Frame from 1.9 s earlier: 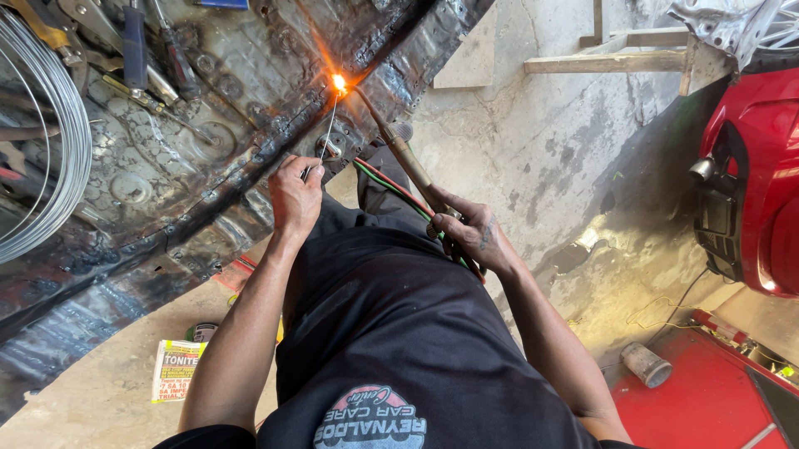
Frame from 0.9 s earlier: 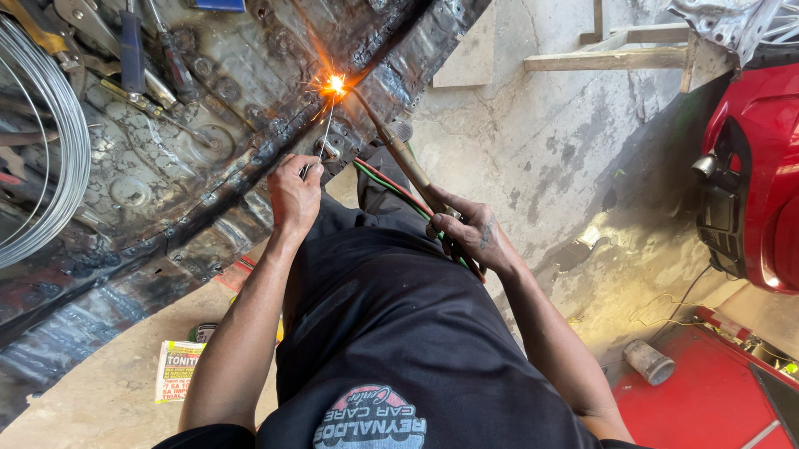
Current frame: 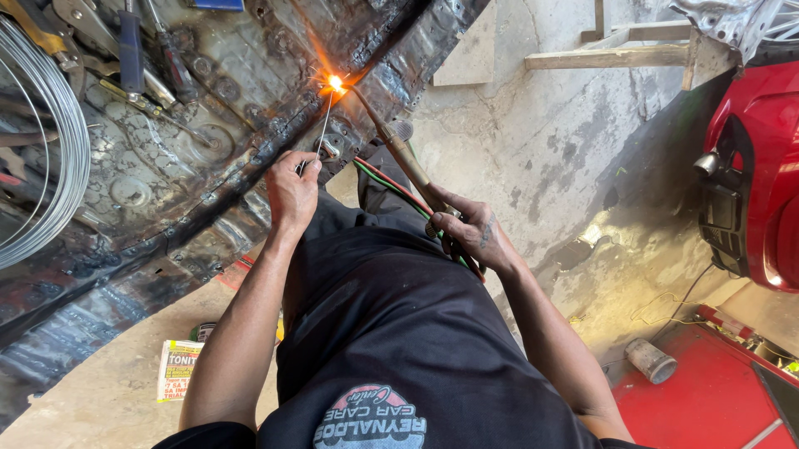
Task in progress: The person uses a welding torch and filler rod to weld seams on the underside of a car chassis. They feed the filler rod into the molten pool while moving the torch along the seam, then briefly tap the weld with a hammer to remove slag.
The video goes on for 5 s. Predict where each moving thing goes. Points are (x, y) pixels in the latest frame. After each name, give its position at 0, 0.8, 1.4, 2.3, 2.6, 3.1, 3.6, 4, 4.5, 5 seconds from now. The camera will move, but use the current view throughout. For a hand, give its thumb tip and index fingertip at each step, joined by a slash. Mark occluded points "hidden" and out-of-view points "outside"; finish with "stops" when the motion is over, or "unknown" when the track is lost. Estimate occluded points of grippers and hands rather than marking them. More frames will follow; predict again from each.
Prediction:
gas welding torch: (409, 166) (408, 165) (408, 166) (409, 164) (409, 165) (407, 165) (407, 164) (408, 163) (409, 164) (447, 153)
thin bent filler wire: (321, 138) (320, 137) (320, 137) (319, 136) (319, 136) (319, 136) (318, 135) (315, 139) (317, 173) (269, 150)
left hand: (324, 149)/(320, 143) (321, 149)/(318, 143) (323, 148)/(319, 142) (321, 144)/(317, 137) (321, 142)/(317, 135) (321, 141)/(317, 135) (321, 139)/(318, 134) (322, 135)/(322, 131) (323, 138)/(304, 119) (284, 151)/(289, 146)
right hand: (435, 218)/(429, 185) (433, 218)/(428, 185) (433, 217)/(429, 185) (434, 216)/(429, 184) (432, 216)/(428, 184) (430, 216)/(425, 182) (430, 216)/(425, 182) (431, 216)/(426, 183) (433, 216)/(429, 183) (468, 219)/(465, 181)

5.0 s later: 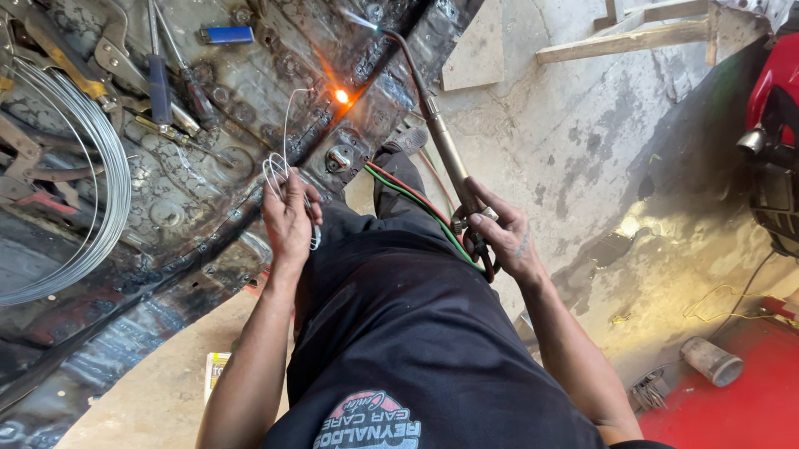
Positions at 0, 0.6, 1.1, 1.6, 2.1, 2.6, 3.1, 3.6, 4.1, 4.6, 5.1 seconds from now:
gas welding torch: (449, 156) (411, 174) (414, 174) (436, 154) (477, 161) (464, 158) (468, 162) (469, 162) (448, 167) (413, 166) (411, 167)
thin bent filler wire: (281, 168) (287, 166) (306, 185) (250, 105) (279, 55) (278, 145) (276, 139) (320, 143) (292, 160) (299, 165) (309, 168)
left hand: (295, 168)/(300, 162) (298, 180)/(304, 179) (329, 208)/(304, 180) (243, 140)/(214, 110) (266, 60)/(261, 28) (248, 197)/(241, 199) (275, 174)/(289, 182) (319, 178)/(320, 151) (279, 222)/(280, 208) (287, 229)/(292, 220) (300, 227)/(306, 219)
right hand: (475, 218)/(471, 181) (434, 222)/(428, 193) (436, 223)/(431, 192) (463, 218)/(459, 186) (495, 238)/(497, 201) (486, 232)/(485, 194) (489, 237)/(488, 198) (491, 236)/(489, 197) (473, 231)/(468, 196) (435, 217)/(429, 186) (436, 217)/(430, 188)

